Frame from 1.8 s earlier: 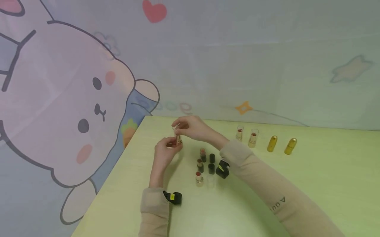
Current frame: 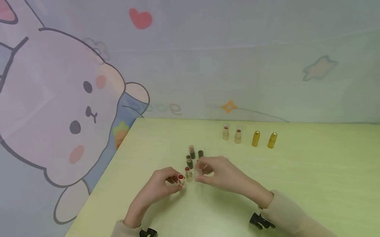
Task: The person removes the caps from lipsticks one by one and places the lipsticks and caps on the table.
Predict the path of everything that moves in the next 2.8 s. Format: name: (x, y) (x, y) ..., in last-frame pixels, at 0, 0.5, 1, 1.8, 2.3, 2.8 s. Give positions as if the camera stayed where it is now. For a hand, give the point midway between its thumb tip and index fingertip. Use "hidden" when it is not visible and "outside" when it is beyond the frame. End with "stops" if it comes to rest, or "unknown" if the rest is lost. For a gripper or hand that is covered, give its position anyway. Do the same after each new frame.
gold lipstick with red tip: (181, 180) (184, 189) stops
clear lipstick cap: (198, 173) (199, 186) (198, 189) (198, 192) stops
left hand: (189, 180) (192, 187) (192, 188) (191, 189) (189, 185) (196, 173)
right hand: (202, 172) (202, 183) (202, 186) (204, 187) (213, 178) (225, 166)

